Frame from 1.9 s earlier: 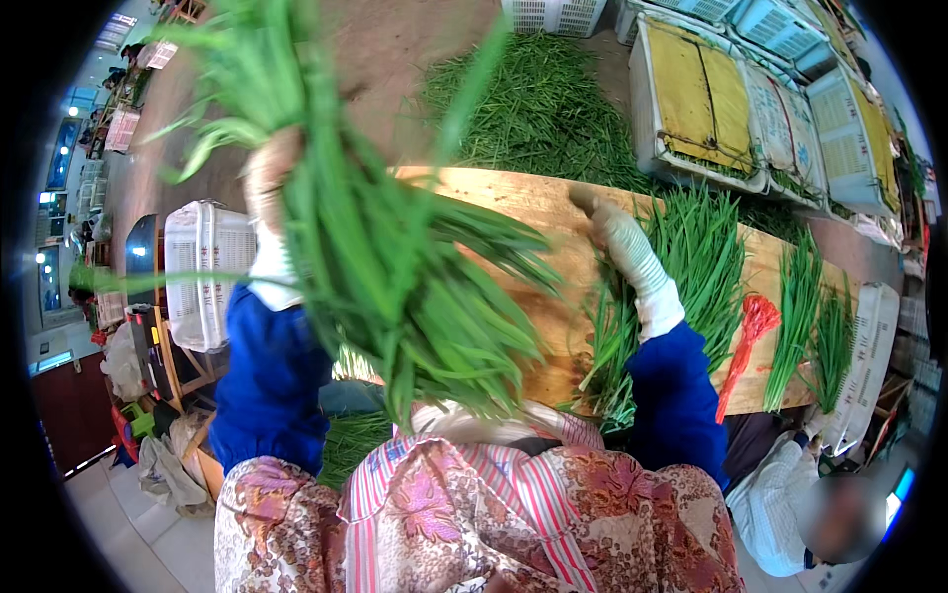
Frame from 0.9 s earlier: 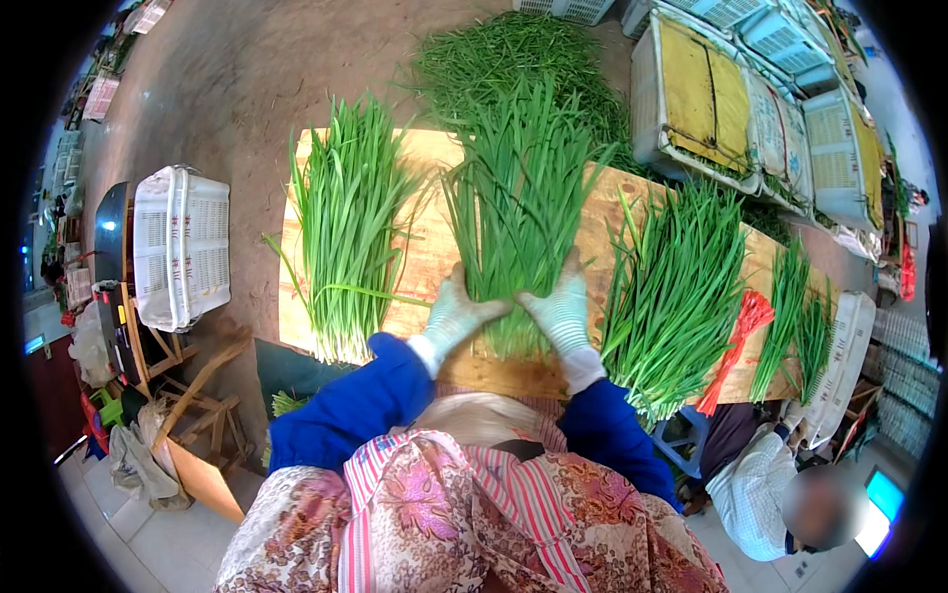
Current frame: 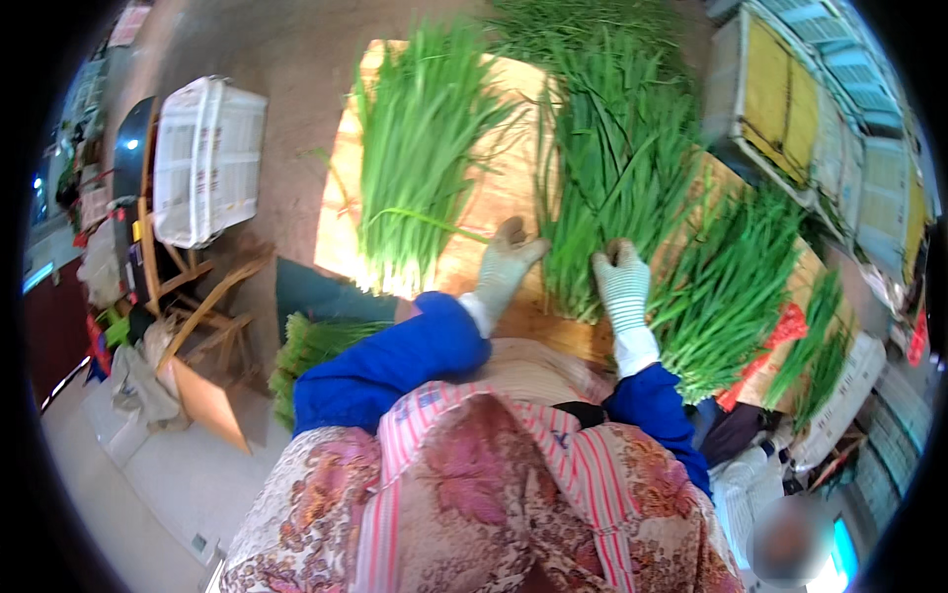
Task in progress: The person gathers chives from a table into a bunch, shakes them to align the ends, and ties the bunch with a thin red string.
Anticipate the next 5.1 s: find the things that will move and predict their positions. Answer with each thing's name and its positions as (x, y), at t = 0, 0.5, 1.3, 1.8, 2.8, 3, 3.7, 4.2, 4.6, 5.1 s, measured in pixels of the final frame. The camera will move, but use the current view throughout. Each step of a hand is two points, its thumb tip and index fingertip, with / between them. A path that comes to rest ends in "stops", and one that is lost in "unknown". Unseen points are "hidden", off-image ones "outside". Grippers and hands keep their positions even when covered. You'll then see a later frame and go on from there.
bunch of green chives: (607, 185) (607, 180) (602, 192) (612, 184) (575, 166) (580, 175) (572, 186) (737, 117) (526, 107) (475, 90)
left hand: (545, 245)/(522, 223) (545, 259)/(543, 257) (545, 270)/(537, 269) (566, 260)/(545, 235) (576, 200)/(554, 179) (577, 202)/(551, 171) (593, 168)/(590, 156) (724, 201)/(719, 112) (555, 172)/(554, 137) (542, 156)/(536, 134)
right hand: (597, 255)/(606, 251) (566, 253)/(577, 246) (602, 250)/(602, 251) (551, 302)/(545, 296) (551, 223)/(595, 204) (609, 223)/(617, 212) (577, 144)/(582, 139) (725, 175)/(767, 72) (556, 178)/(570, 114) (660, 266)/(661, 226)

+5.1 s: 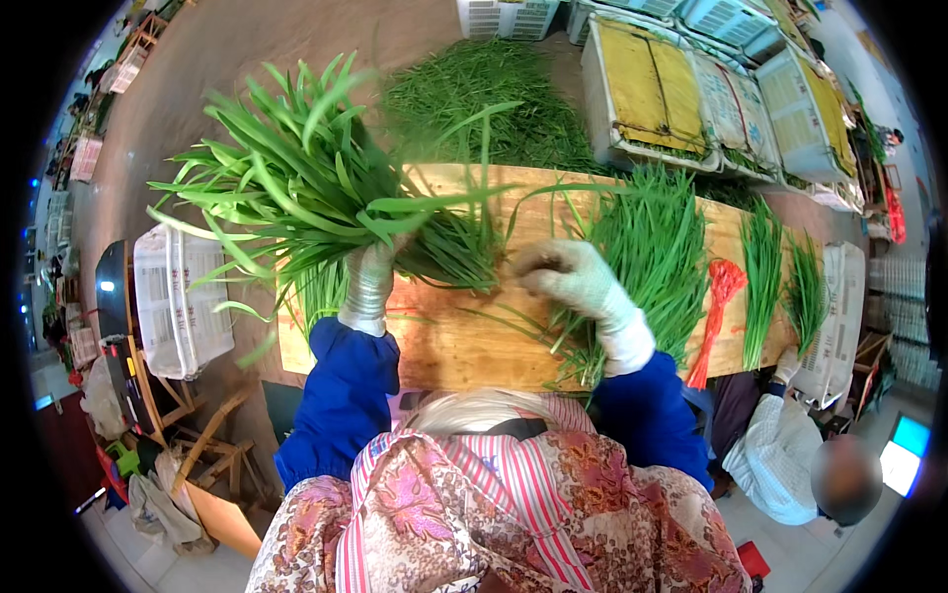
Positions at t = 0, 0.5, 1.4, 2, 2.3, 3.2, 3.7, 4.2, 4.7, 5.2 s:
bunch of green chives: (348, 200) (392, 172) (694, 176) (749, 174) (746, 158) (753, 99) (762, 109) (724, 82) (723, 94) (759, 98)
left hand: (408, 233)/(402, 217) (427, 215)/(423, 193) (377, 150)/(394, 127) (525, 156)/(517, 148) (544, 86)/(530, 37) (564, 112)/(555, 94) (429, 6)/(424, 6) (556, 98)/(545, 99) (548, 127)/(538, 122) (403, 18)/(397, 12)
right hand: (522, 281)/(517, 250) (429, 248)/(423, 164) (809, 160)/(794, 123) (860, 188)/(845, 145) (872, 186)/(859, 150) (878, 108)/(857, 78) (878, 128)/(862, 101) (851, 85)/(836, 53) (831, 79)/(816, 51) (861, 105)/(841, 86)

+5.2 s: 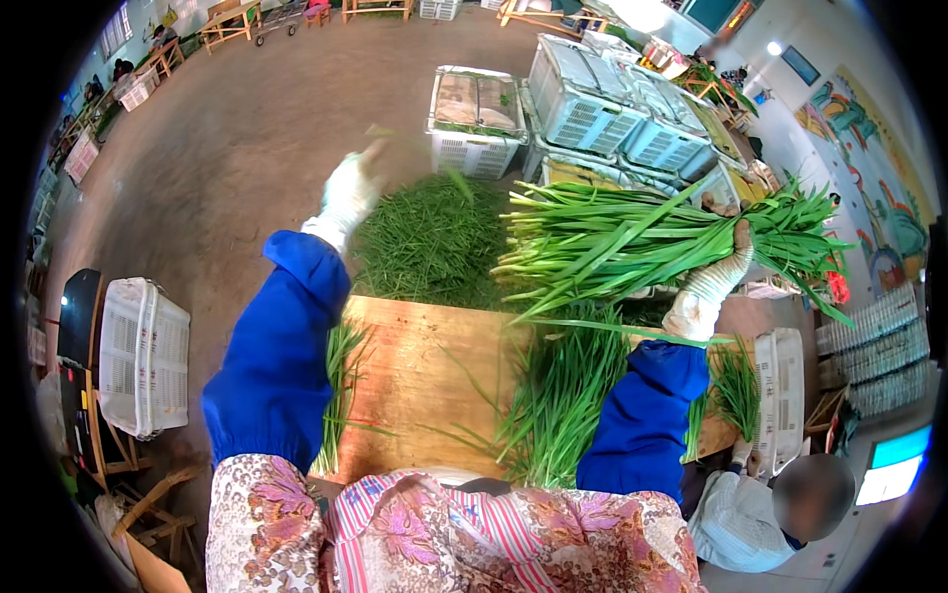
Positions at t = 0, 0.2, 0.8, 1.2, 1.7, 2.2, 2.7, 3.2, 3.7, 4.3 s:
bunch of green chives: (659, 245) (664, 238) (661, 252) (657, 248) (647, 255) (654, 261) (642, 263) (650, 268) (656, 249) (635, 206)
left hand: (396, 177)/(391, 167) (535, 256)/(527, 244) (312, 163)/(317, 170) (506, 244)/(502, 234) (485, 259)/(480, 250) (500, 232)/(503, 206) (513, 275)/(502, 279) (502, 253)/(482, 255) (438, 241)/(440, 244) (498, 261)/(505, 239)
right hand: (747, 224)/(731, 214) (731, 214)/(716, 205) (747, 234)/(742, 220) (743, 234)/(739, 213) (727, 233)/(720, 215) (751, 247)/(744, 232) (735, 244)/(731, 219) (744, 252)/(733, 243) (735, 228)/(722, 221) (681, 175)/(674, 173)

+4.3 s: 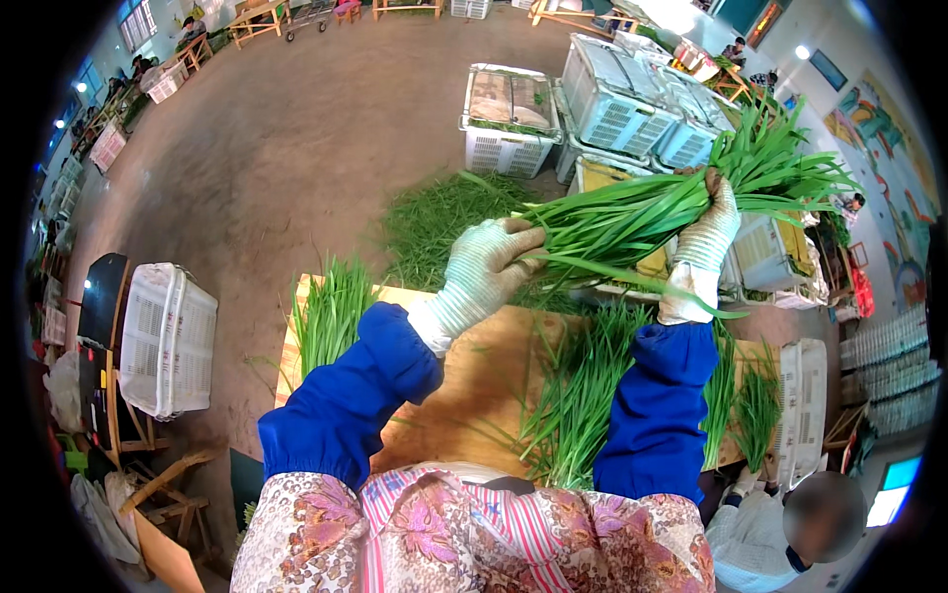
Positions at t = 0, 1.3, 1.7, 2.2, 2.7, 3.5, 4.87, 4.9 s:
bunch of green chives: (667, 205) (659, 216) (687, 211) (701, 208) (532, 169) (288, 191) (261, 202) (264, 199)
left hand: (531, 255)/(540, 233) (462, 203)/(467, 202) (531, 233)/(508, 216) (437, 192)/(413, 159) (559, 169)/(553, 132) (180, 159)/(192, 148) (185, 192)/(194, 184) (186, 191)/(196, 183)
right hand: (712, 174)/(705, 172) (731, 180)/(726, 180) (739, 183)/(740, 182) (761, 172)/(753, 171) (507, 141)/(522, 122) (595, 187)/(598, 179) (489, 205)/(483, 215) (470, 222)/(464, 238)

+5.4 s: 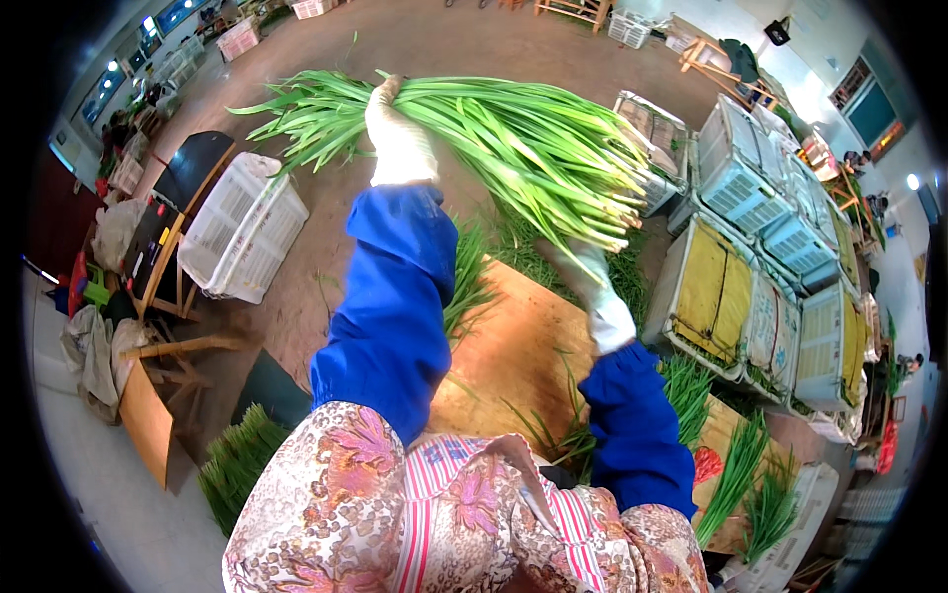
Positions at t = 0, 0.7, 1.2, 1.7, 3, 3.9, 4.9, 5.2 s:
bunch of green chives: (467, 133) (422, 160) (424, 161) (417, 169) (426, 180) (439, 172) (426, 167) (434, 166)
left hand: (388, 83)/(397, 84) (341, 98)/(356, 84) (348, 103)/(360, 73) (347, 106)/(359, 85) (341, 123)/(368, 115) (348, 109)/(369, 100) (334, 109)/(353, 100) (341, 110)/(373, 100)
right hand: (550, 269)/(548, 251) (630, 223)/(626, 213) (589, 243)/(597, 247) (558, 212)/(563, 186) (581, 236)/(578, 224) (597, 237)/(595, 230) (602, 246)/(600, 231) (605, 235)/(605, 223)

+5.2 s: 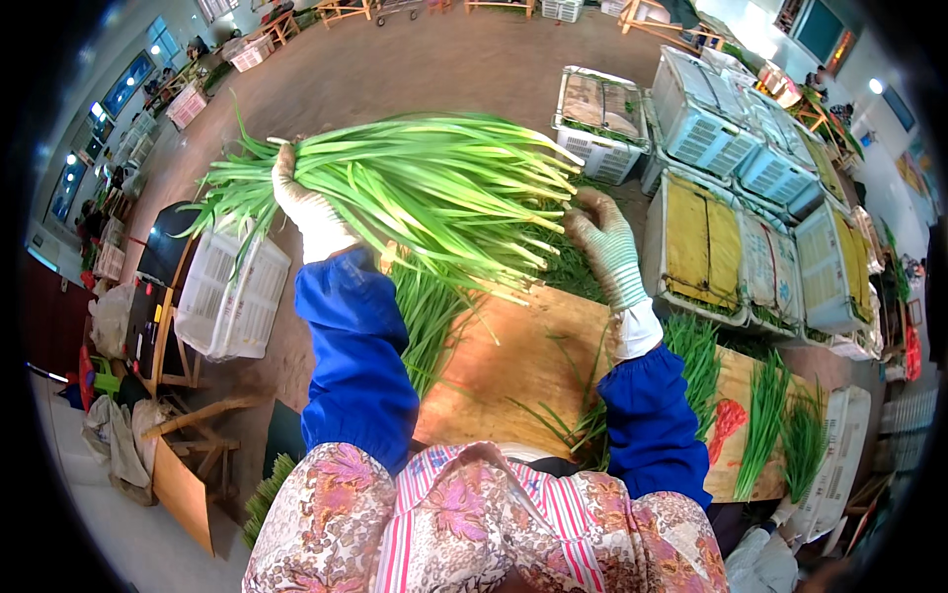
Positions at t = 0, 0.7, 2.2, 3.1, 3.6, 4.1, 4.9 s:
bunch of green chives: (385, 185) (409, 191) (384, 180) (392, 176) (400, 168) (571, 107) (671, 229)
left hand: (285, 153)/(313, 136) (295, 168)/(319, 155) (291, 125)/(307, 118) (304, 121)/(322, 116) (323, 119)/(329, 119) (574, 150)/(563, 127) (609, 185)/(577, 118)
right hand: (570, 214)/(568, 201) (557, 207)/(541, 209) (612, 232)/(616, 229) (634, 223)/(624, 215) (506, 302)/(502, 305) (542, 187)/(562, 133) (734, 180)/(701, 169)

